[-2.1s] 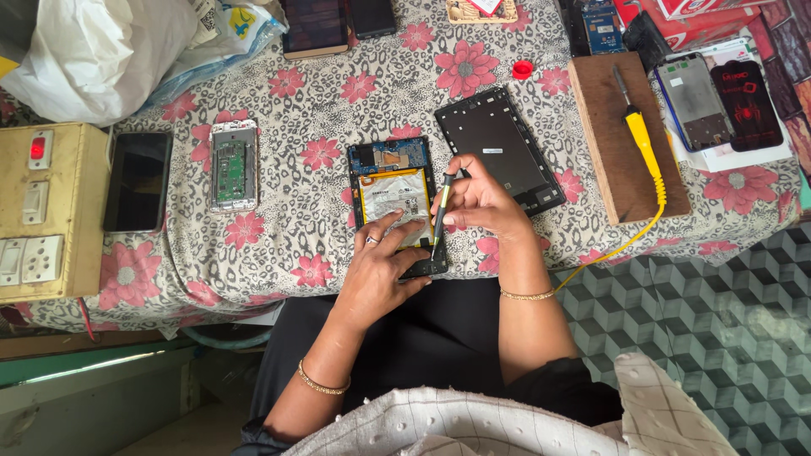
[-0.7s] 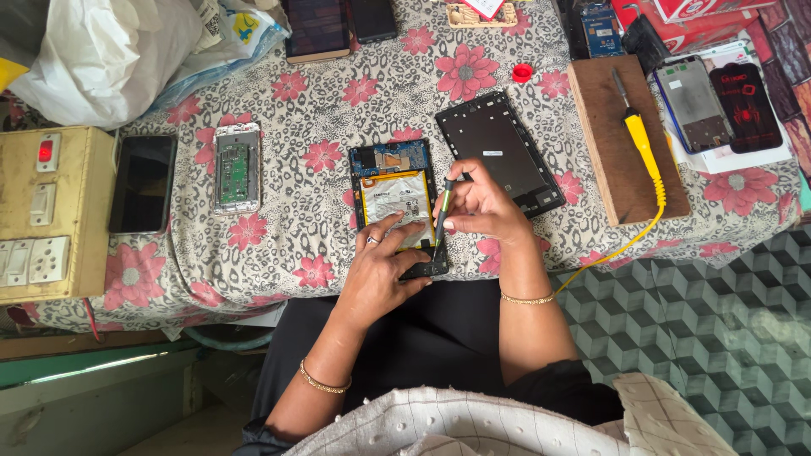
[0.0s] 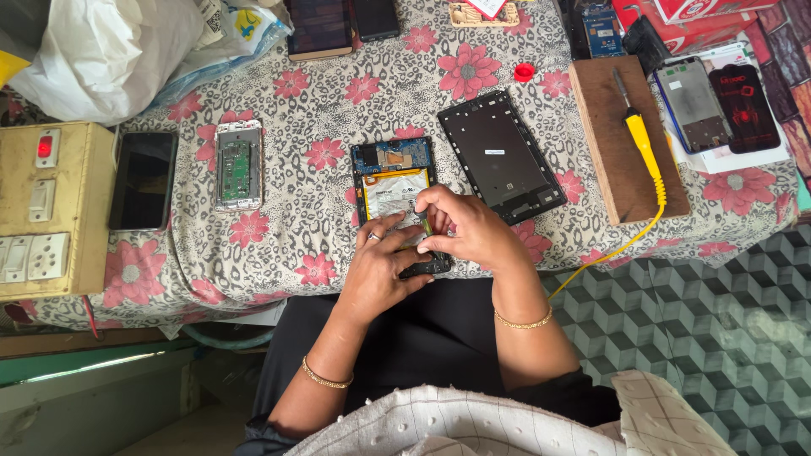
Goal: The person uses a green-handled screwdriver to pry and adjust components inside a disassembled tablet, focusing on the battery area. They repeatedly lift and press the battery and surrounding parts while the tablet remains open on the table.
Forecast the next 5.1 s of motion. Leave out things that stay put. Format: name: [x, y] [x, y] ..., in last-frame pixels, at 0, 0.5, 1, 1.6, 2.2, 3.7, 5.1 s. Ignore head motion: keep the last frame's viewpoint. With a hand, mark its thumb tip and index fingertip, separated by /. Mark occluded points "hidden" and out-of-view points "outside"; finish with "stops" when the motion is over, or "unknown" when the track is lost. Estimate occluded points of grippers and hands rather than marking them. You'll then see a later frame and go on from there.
green-handled screwdriver: [427, 225] [434, 225] [435, 225] [437, 238] [437, 232] [443, 223] [439, 219]
right hand: [423, 249]/[424, 213] [428, 242]/[438, 208] [427, 241]/[438, 209] [438, 245]/[441, 223] [428, 249]/[438, 217] [433, 242]/[447, 206] [429, 240]/[442, 200]

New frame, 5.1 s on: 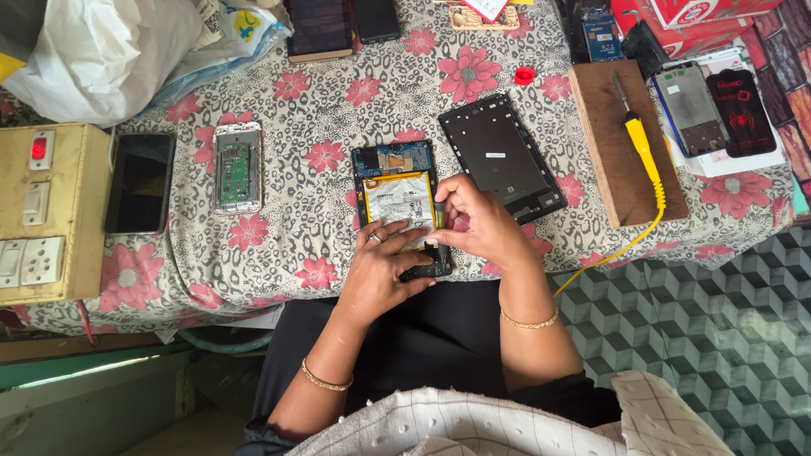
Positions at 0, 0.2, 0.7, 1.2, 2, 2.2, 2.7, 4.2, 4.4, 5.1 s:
green-handled screwdriver: [440, 219] [461, 211] [533, 180] [530, 212] [555, 327] hidden hidden hidden hidden [419, 304]
left hand: [432, 287]/[428, 264] [430, 287]/[427, 263] [432, 285]/[420, 271] [421, 287]/[408, 275] [298, 363]/[278, 359] [317, 335]/[299, 331] [420, 232]/[408, 189] [412, 227]/[414, 203] stops
right hand: [430, 240]/[443, 200] [451, 219]/[470, 183] [520, 177]/[527, 164] [510, 211]/[512, 200] [540, 332]/[551, 328] [531, 351]/[542, 346] [519, 425]/[531, 433] [477, 370]/[485, 376] [452, 332]/[451, 318] [420, 318]/[414, 297]

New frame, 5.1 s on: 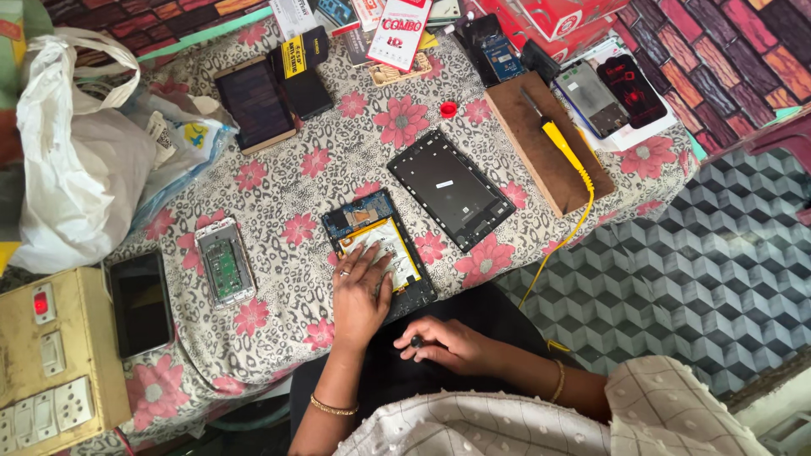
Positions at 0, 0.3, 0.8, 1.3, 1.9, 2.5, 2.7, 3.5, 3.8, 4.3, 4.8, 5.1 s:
green-handled screwdriver: [417, 342] [423, 341] [432, 339] [505, 221] [495, 195] [494, 197] [494, 196] [495, 198] [488, 217] [468, 244] [453, 262] [454, 262]
left hand: [389, 275]/[388, 256] [388, 276]/[388, 257] [389, 277]/[388, 257] [388, 278]/[387, 259] [388, 279]/[387, 260] [388, 280]/[388, 263] [388, 280]/[388, 263] [335, 276]/[338, 265] [335, 279]/[338, 271] [337, 282]/[338, 286] stops
right hand: [422, 354]/[411, 337] [418, 361]/[411, 349] [442, 361]/[419, 323] [486, 238]/[526, 199] [480, 209]/[520, 180] [478, 209]/[519, 182] [479, 209]/[520, 181] [482, 210]/[525, 180] [476, 231]/[518, 198] [453, 265]/[486, 222] [446, 279]/[472, 230] [447, 278]/[475, 230]

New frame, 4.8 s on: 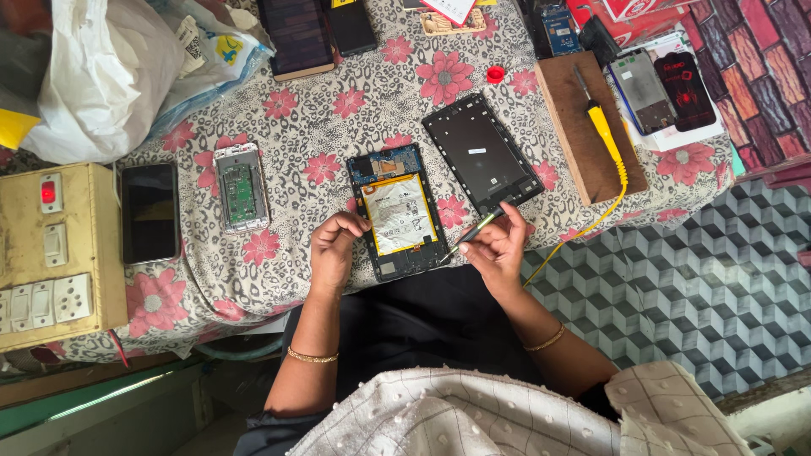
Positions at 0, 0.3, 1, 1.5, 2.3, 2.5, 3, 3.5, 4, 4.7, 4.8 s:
green-handled screwdriver: [475, 231] [477, 231] [470, 241] [446, 244] [438, 248] [436, 250] [433, 265] stops
right hand: [465, 246]/[502, 202] [466, 246]/[504, 202] [459, 256]/[496, 215] [436, 261]/[470, 221] [428, 264]/[458, 227] [427, 267]/[455, 231] [421, 275]/[441, 254] [418, 277]/[437, 256] stops

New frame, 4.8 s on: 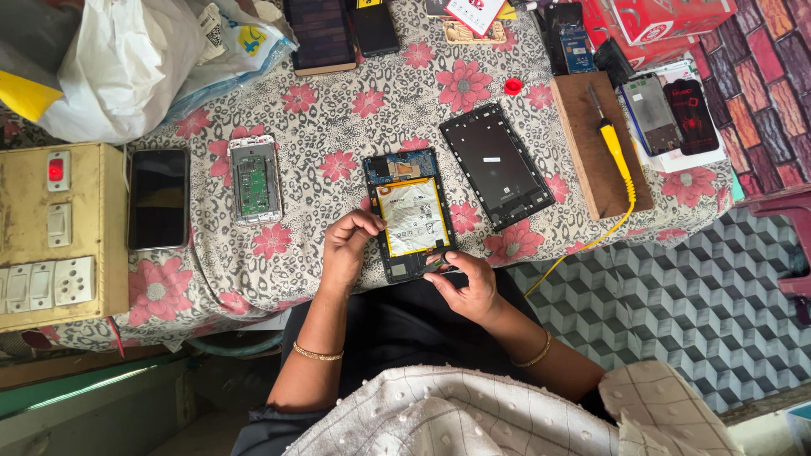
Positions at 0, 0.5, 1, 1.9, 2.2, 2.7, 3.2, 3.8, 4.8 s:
right hand: [428, 276]/[448, 255] [428, 276]/[446, 256] [428, 275]/[445, 255] [429, 273]/[440, 247] [425, 276]/[437, 253] [430, 270]/[443, 244] [425, 275]/[440, 251] [422, 268]/[444, 235] [427, 270]/[437, 241]

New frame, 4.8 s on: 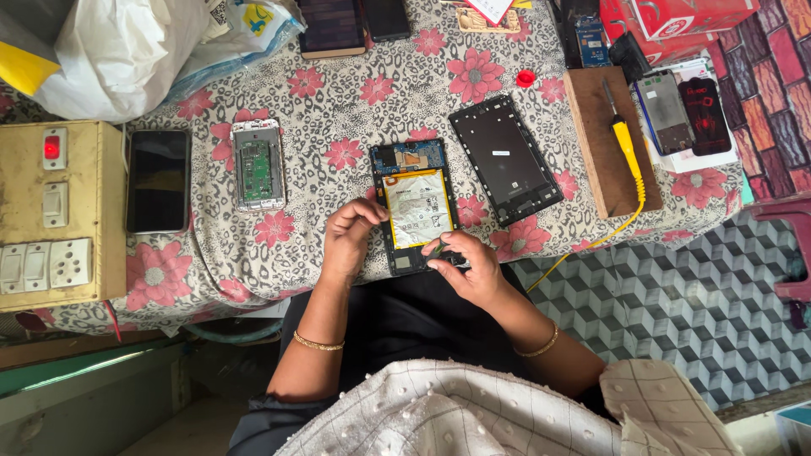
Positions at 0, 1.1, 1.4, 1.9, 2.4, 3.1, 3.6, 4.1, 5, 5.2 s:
green-handled screwdriver: [436, 253] [461, 232] [462, 255] [440, 271] [437, 268] [431, 269] [435, 270] [435, 266] [435, 264] [452, 256]
left hand: [370, 217]/[370, 219] [317, 200]/[336, 204] [338, 204]/[342, 205] [339, 205]/[342, 206] stops
right hand: [432, 263]/[445, 235] [451, 242]/[486, 206] [450, 254]/[455, 221] [422, 273]/[429, 267] [422, 268]/[432, 266] [430, 278]/[428, 266] [427, 275]/[425, 265] [433, 270]/[429, 262] [453, 259]/[447, 243] [468, 249]/[464, 232]

